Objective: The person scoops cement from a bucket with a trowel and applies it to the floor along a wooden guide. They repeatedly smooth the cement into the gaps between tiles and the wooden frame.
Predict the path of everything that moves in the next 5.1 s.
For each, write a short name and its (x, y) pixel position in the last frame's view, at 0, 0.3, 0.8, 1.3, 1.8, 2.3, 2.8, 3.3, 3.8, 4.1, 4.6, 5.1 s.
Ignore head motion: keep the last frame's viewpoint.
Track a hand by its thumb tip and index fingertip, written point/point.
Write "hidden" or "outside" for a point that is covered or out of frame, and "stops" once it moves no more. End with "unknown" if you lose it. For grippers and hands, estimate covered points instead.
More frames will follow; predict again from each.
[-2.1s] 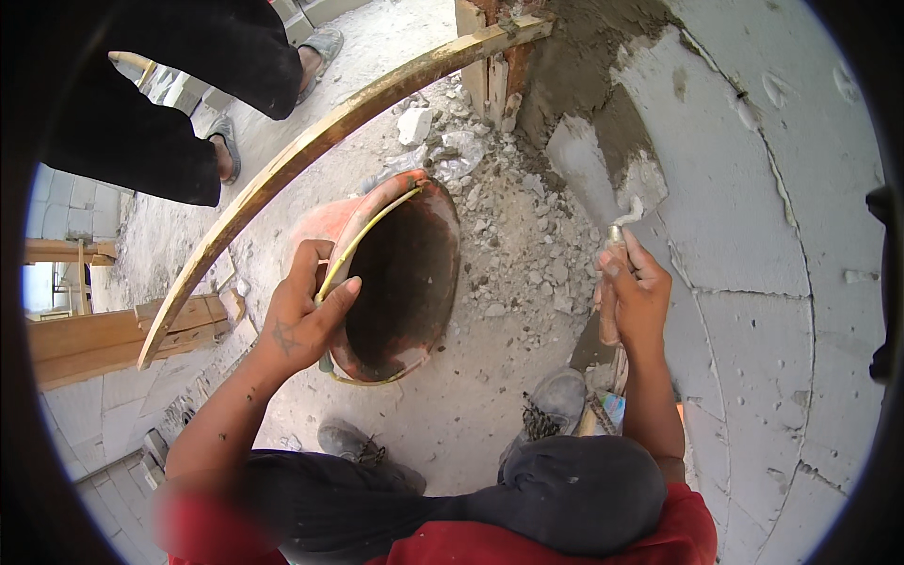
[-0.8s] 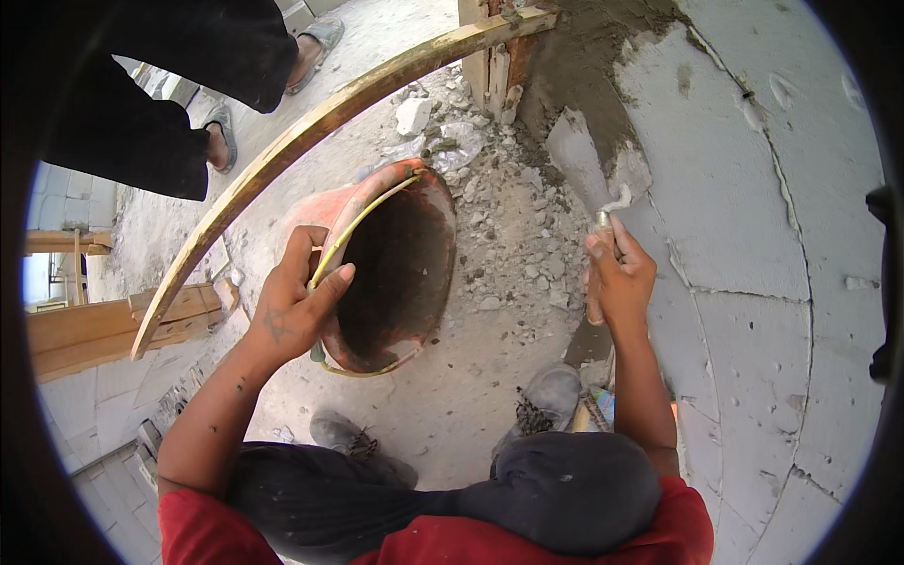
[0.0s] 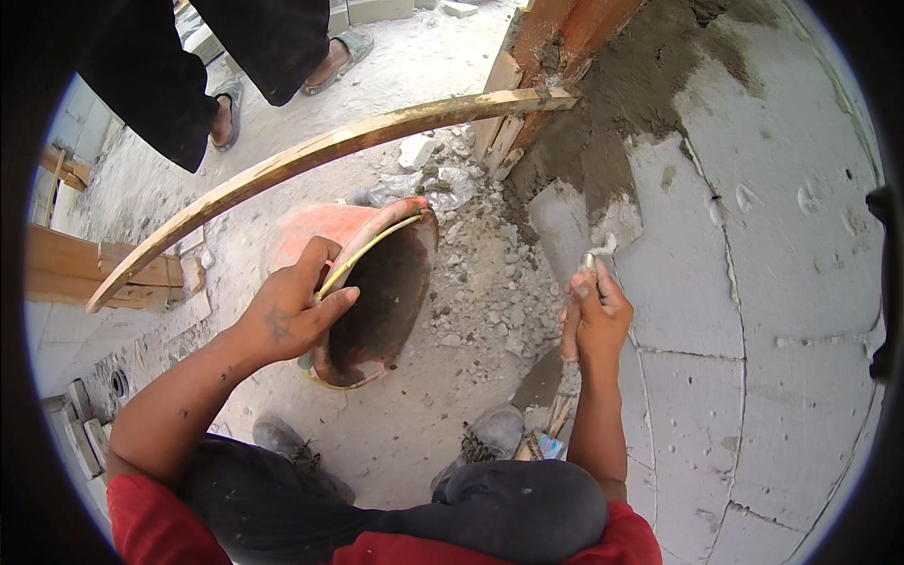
rectangular plastering trowel with wooden handle: (588, 212) (591, 230) (588, 219) (580, 184) (576, 190) (559, 193) (573, 240) (572, 227) (575, 186) (566, 175) (578, 178) (556, 173)
right hand: (576, 278)/(588, 260) (580, 306)/(597, 281) (576, 287)/(588, 267) (571, 239)/(580, 220) (558, 253)/(564, 234) (545, 261)/(557, 242) (555, 313)/(569, 294) (556, 288)/(570, 273) (544, 262)/(569, 241) (536, 237)/(565, 221) (532, 230)/(561, 218) (514, 232)/(545, 220)

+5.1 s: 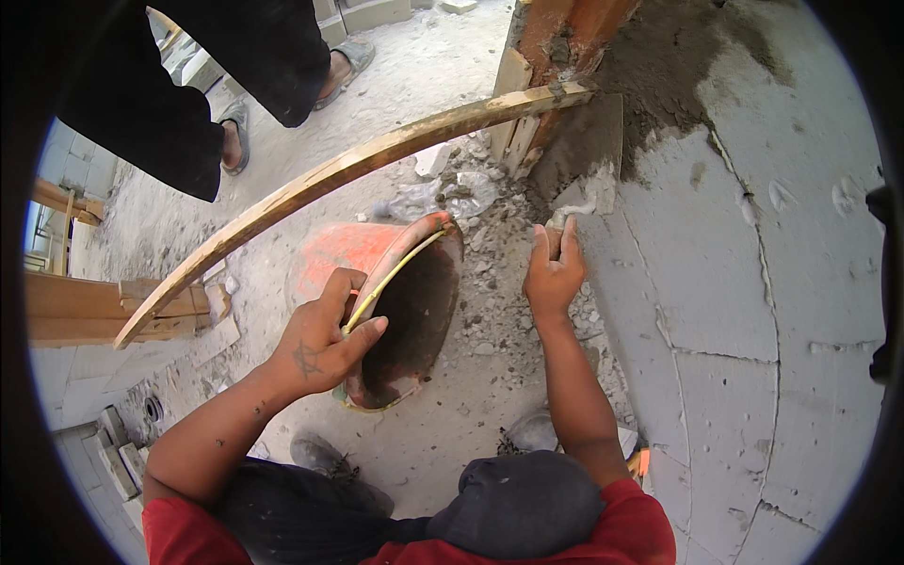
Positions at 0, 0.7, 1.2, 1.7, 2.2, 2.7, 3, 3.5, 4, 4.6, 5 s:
orange cement bucket with yellow handle: (384, 301) (408, 307) (395, 301) (355, 270) (365, 279) (368, 277) (365, 267) (370, 283) (362, 283) (331, 285) (346, 283)
rectangular plastering trowel with wooden handle: (579, 172) (498, 282) (494, 298) (575, 350) (482, 456) (484, 436) (478, 436) (471, 429) (463, 438) (541, 353) (582, 238)
left hand: (380, 324)/(363, 291) (365, 324)/(352, 285) (322, 311)/(317, 281) (368, 293)/(352, 258) (431, 272)/(411, 237) (430, 264)/(412, 232) (428, 270)/(410, 234) (393, 280)/(394, 247) (359, 281)/(371, 247) (343, 306)/(350, 270) (324, 322)/(331, 282)
right hand: (540, 238)/(572, 222) (474, 351)/(489, 332) (476, 376)/(491, 351) (587, 467)/(611, 423) (484, 545)/(519, 515) (488, 526)/(519, 496) (488, 525)/(514, 503) (479, 524)/(503, 498) (474, 539)/(502, 511) (553, 483)/(586, 455) (549, 312)/(569, 308)

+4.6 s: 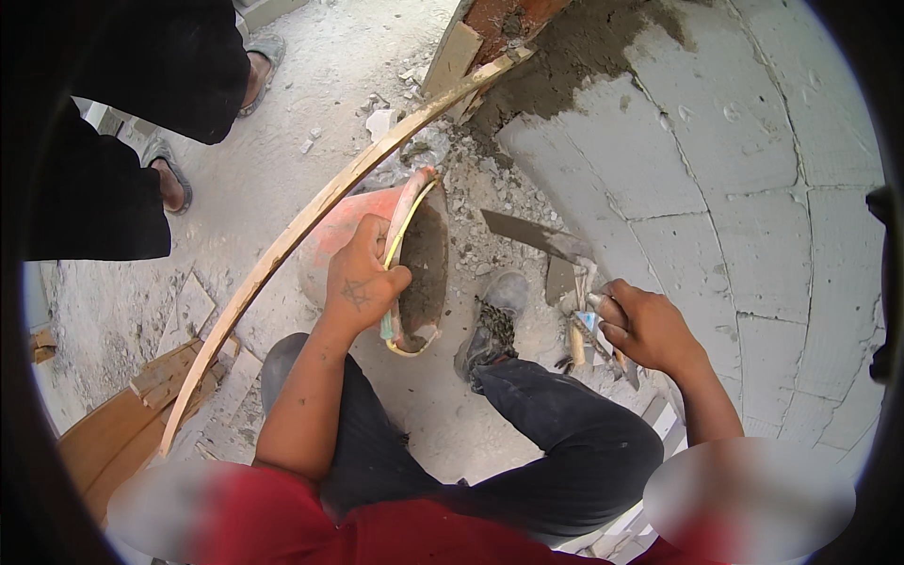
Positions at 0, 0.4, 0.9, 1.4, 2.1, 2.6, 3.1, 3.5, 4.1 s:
orange cement bucket with yellow handle: (377, 258) (395, 250) (387, 250) (382, 256) (382, 255) (387, 260) (385, 261) (387, 261) (392, 255)
rectangular plastering trowel with wooden handle: (554, 247) (534, 159) (529, 165) (544, 159) (507, 161) (518, 161) (515, 158) (509, 159) (530, 153)
left hand: (398, 270)/(388, 239) (393, 289)/(380, 255) (357, 292)/(342, 259) (344, 303)/(328, 266) (338, 303)/(321, 267) (334, 295)/(309, 264) (330, 302)/(307, 273) (334, 302)/(310, 272) (348, 293)/(320, 263)
right hand: (602, 330)/(612, 304) (528, 222)/(539, 215) (518, 208)/(531, 197) (522, 208)/(537, 198) (511, 208)/(523, 198) (509, 205)/(519, 197) (510, 208)/(521, 198) (503, 209)/(514, 202) (514, 204)/(524, 196)

